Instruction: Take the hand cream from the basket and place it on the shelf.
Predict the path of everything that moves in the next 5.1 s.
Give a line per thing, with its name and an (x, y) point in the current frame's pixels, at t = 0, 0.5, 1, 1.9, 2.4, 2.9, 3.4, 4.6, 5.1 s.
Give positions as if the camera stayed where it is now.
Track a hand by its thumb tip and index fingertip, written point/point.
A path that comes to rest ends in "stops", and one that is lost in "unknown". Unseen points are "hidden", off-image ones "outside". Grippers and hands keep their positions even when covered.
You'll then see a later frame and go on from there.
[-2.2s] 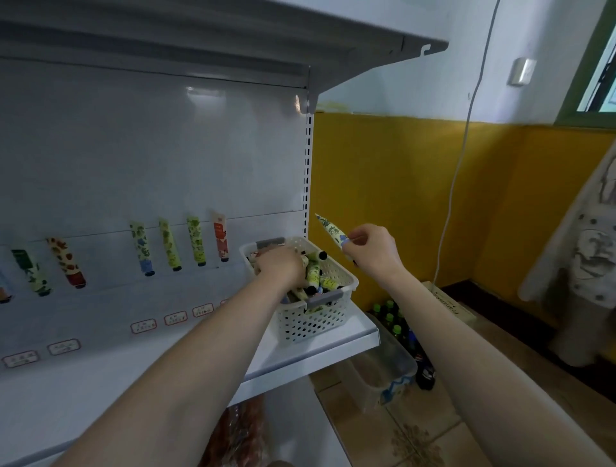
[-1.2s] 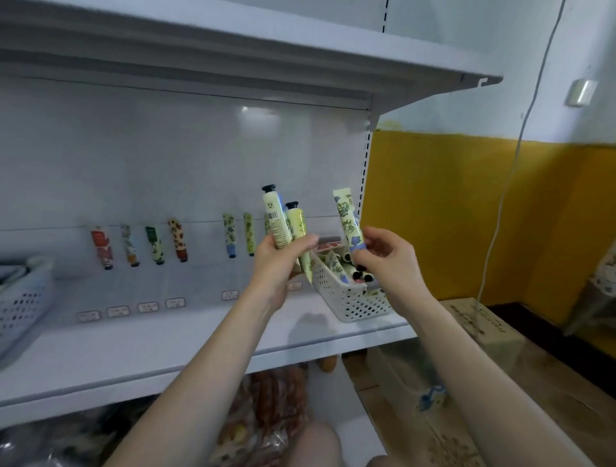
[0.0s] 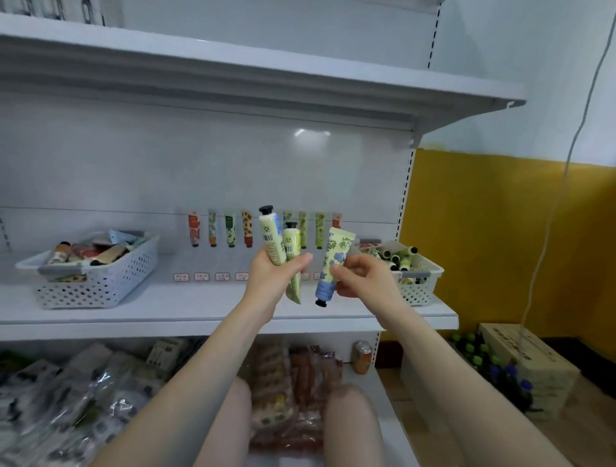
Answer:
blue floral hand cream tube: (333, 265) (317, 220) (286, 225) (287, 227) (287, 228) (287, 229) (285, 223) stops
yellow-green hand cream tube: (293, 260) (248, 231) (241, 226) (247, 229) (247, 228) (250, 229) (262, 224) (295, 249) (307, 216)
blue floral hand cream tube: (272, 239) (235, 223) (231, 224) (237, 229) (236, 227) (238, 228) (247, 224) (254, 237) (255, 244)
left hand: (311, 251)/(299, 246) (264, 230)/(254, 226) (251, 236)/(245, 229) (257, 238)/(250, 231) (257, 237)/(249, 229) (259, 238)/(252, 230) (273, 233)/(265, 229) (280, 245)/(267, 248) (262, 250)/(260, 250)
right hand: (330, 265)/(335, 269) (314, 221)/(321, 228) (285, 225)/(289, 228) (284, 229)/(285, 231) (284, 221)/(285, 220) (283, 222)/(284, 221) (270, 199)/(273, 207) (297, 261)/(298, 256) (308, 225)/(310, 229)

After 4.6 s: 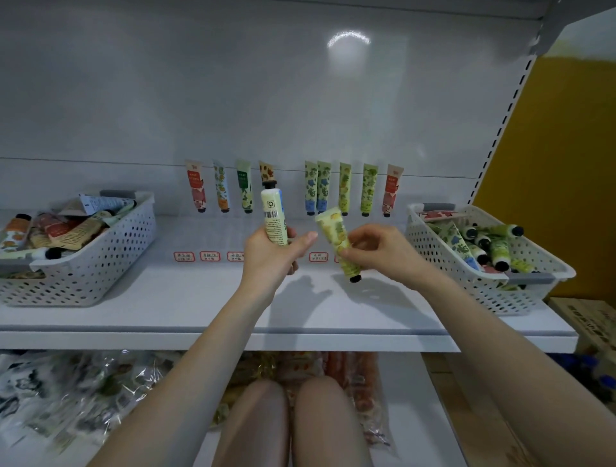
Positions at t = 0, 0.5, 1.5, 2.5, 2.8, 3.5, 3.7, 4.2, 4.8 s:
yellow-green hand cream tube: (340, 245) (353, 176) (330, 184) stops
blue floral hand cream tube: (274, 219) (277, 222) (273, 224) (282, 220) (288, 218) (329, 220) (328, 229) (334, 249) (322, 186)
left hand: (314, 231)/(295, 236) (287, 230)/(284, 232) (283, 231)/(280, 232) (293, 228)/(288, 226) (298, 231)/(291, 220) (306, 226)/(310, 233) (304, 233)/(300, 226) (315, 231)/(317, 219) (305, 276)/(296, 283)
right hand: (339, 252)/(341, 244) (354, 187)/(356, 193) (337, 193)/(339, 197) (339, 195)/(343, 202) (345, 185)/(347, 195) (350, 202)/(348, 195) (360, 221)/(356, 208) (333, 256)/(327, 247) (322, 191)/(330, 201)

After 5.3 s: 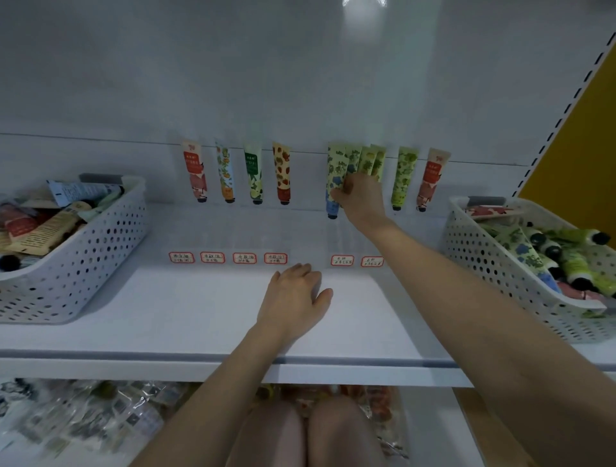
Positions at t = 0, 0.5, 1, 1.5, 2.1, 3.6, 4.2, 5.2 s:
left hand: (327, 287)/(312, 295) (327, 286)/(315, 291) (326, 283)/(315, 296) (324, 286)/(311, 299) (324, 287)/(311, 300) (571, 266)/(506, 234) (567, 272)/(546, 259) (607, 227)/(592, 190)
right hand: (341, 191)/(351, 196) (340, 189)/(347, 199) (359, 178)/(364, 187) (329, 186)/(346, 196) (343, 186)/(349, 198) (563, 248)/(602, 262) (573, 263)/(594, 264) (604, 191)/(603, 180)

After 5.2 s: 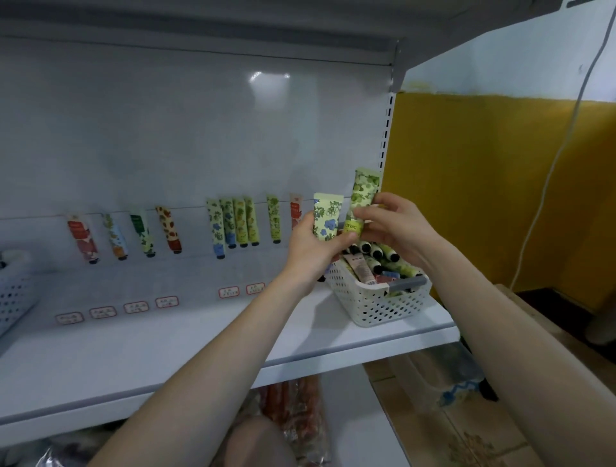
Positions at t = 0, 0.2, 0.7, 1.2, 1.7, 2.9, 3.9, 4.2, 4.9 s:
green leafy hand cream tube: (361, 202) (347, 204) (299, 212) (275, 206) (264, 219) stops
blue floral hand cream tube: (326, 227) (310, 229) (246, 269) (217, 274) (214, 270) (219, 270) (220, 267) (221, 268) (240, 267)
left hand: (356, 233)/(343, 212) (341, 235)/(326, 215) (271, 267)/(256, 264) (225, 278)/(220, 274) (224, 274)/(219, 270) (229, 275)/(223, 271) (230, 270)/(224, 269) (231, 269)/(226, 267) (251, 267)/(241, 259)
right hand: (351, 212)/(353, 206) (349, 200)/(347, 202) (295, 213)/(304, 208) (277, 211)/(281, 216) (261, 221)/(267, 224) (269, 210)/(270, 217) (271, 202)/(271, 211) (268, 204)/(271, 208) (240, 235)/(245, 240)

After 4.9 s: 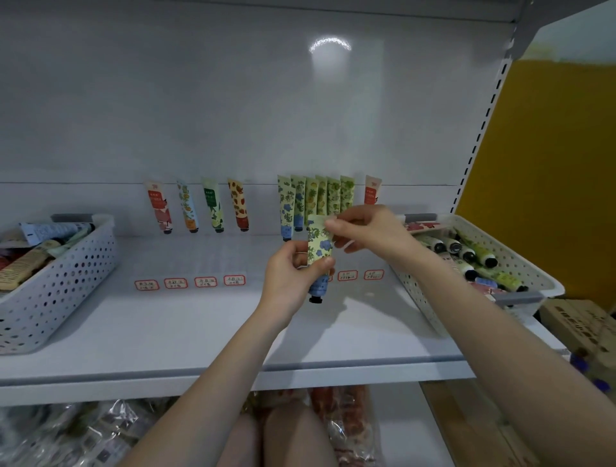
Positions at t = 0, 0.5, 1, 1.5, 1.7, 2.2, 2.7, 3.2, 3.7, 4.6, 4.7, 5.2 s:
blue floral hand cream tube: (320, 257) (325, 212) (301, 207) stops
yellow-green hand cream tube: hidden hidden hidden hidden hidden hidden hidden hidden hidden (585, 200) (579, 213) (348, 274)
blue floral hand cream tube: hidden hidden hidden hidden hidden hidden hidden hidden hidden (418, 190) (399, 187) (299, 209)
yellow-green hand cream tube: hidden hidden hidden hidden hidden hidden hidden hidden hidden (409, 164) (388, 159) (282, 180)
left hand: (331, 257)/(321, 248) (300, 301)/(289, 289) (295, 305)/(283, 310) (295, 305)/(284, 311) (295, 304)/(284, 310) (297, 304)/(284, 312) (333, 277)/(324, 275) (450, 229)/(437, 236) (462, 242)/(442, 225) (435, 191)/(425, 180) (422, 182)/(406, 173) (315, 209)/(304, 197)
right hand: (324, 222)/(327, 227) (335, 196)/(341, 203) (308, 194)/(311, 203) (304, 197)/(308, 206) (303, 199)/(307, 208) (301, 203)/(305, 206) (388, 179)/(387, 182) (491, 237)/(494, 246) (473, 247)/(489, 246) (476, 223)/(466, 220) (453, 233)/(441, 227) (319, 274)/(326, 260)

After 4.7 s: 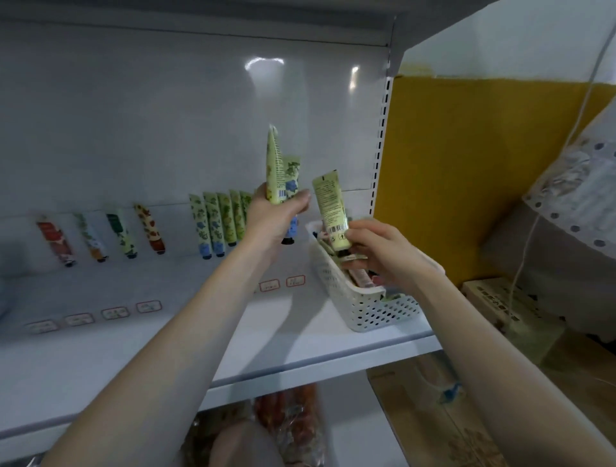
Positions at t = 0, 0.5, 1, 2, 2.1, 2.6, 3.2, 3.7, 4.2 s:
yellow-green hand cream tube: (332, 212) (129, 283) (145, 282) (190, 225) (190, 226) (183, 227) (161, 227) stops
blue floral hand cream tube: (291, 196) (187, 226) (158, 277) (170, 277) (170, 278) (170, 278) (172, 270) (199, 256) (222, 248)
yellow-green hand cream tube: (275, 171) (163, 199) (138, 253) (146, 266) (147, 268) (147, 268) (145, 262) (167, 270) (174, 278)
left hand: (309, 191)/(296, 183) (204, 225)/(189, 214) (168, 267)/(158, 261) (180, 281)/(166, 270) (182, 280)/(166, 269) (182, 280)/(165, 267) (185, 272)/(166, 258) (205, 282)/(189, 267) (206, 286)/(193, 281)
right hand: (342, 234)/(332, 230) (216, 288)/(225, 273) (223, 275)/(230, 280) (239, 233)/(244, 246) (238, 233)/(242, 245) (238, 232)/(239, 240) (233, 217)/(232, 224) (208, 231)/(210, 234) (223, 240)/(227, 241)

